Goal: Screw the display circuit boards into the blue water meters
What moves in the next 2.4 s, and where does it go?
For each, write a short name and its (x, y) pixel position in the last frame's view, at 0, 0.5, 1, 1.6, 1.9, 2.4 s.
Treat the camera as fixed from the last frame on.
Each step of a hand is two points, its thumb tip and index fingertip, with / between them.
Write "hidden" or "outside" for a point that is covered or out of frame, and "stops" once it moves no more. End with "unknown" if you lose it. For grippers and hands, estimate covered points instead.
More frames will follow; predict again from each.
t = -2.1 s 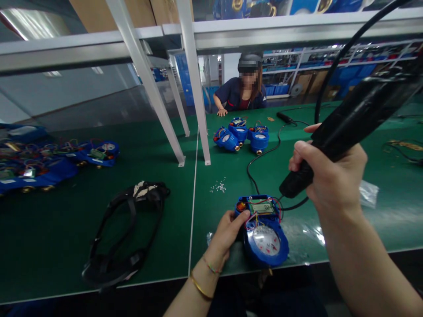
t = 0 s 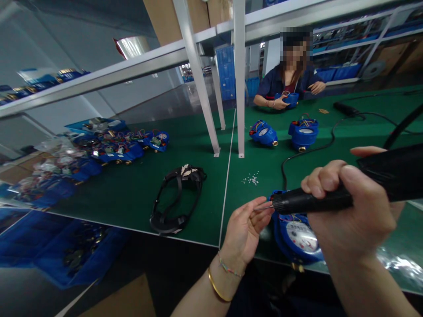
black electric screwdriver: (370, 182) outside outside (361, 116) (347, 119) (360, 117)
blue water meter with display board: (297, 231) (297, 231) (299, 223) stops
left hand: (254, 202)/(263, 199) (248, 192)/(255, 193) (333, 275)/(313, 211) (322, 264)/(315, 229) (318, 261)/(316, 228) (315, 255)/(315, 228)

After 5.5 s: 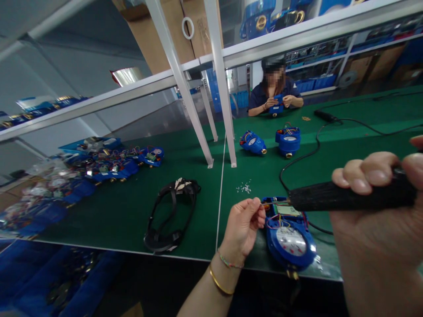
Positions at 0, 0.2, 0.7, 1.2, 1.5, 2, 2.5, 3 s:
black electric screwdriver: (373, 194) (381, 192) (403, 171) outside (335, 124) (302, 137) (290, 148) (370, 159)
left hand: (263, 198)/(259, 210) (265, 198)/(263, 213) (265, 192)/(271, 197) (314, 285)/(297, 227) (312, 276)/(294, 232) (309, 271)/(295, 230) (306, 269)/(294, 230) (279, 232)/(268, 222)
right hand: (389, 154)/(413, 150) (381, 160)/(417, 144) unknown

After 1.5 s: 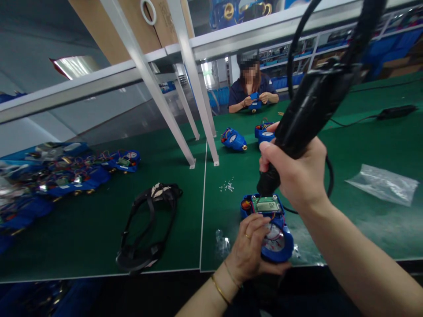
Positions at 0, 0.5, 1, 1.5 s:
black electric screwdriver: (301, 122) (273, 136) (262, 149) (334, 152)
left hand: (292, 271)/(273, 231) (289, 267)/(274, 229) (287, 264)/(273, 229) (260, 232)/(250, 221)
right hand: (262, 146)/(271, 135) (243, 159)/(250, 150) (236, 176)/(239, 160) (307, 156)/(329, 150)

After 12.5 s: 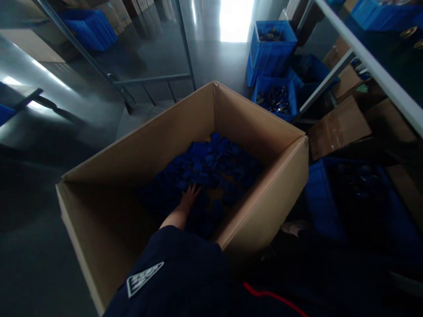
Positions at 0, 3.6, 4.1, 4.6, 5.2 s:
bunch of blue plastic covers: hidden hidden (206, 168) outside hidden
left hand: (196, 203)/(201, 187) (198, 198)/(196, 195) (207, 178)/(200, 167) outside unknown

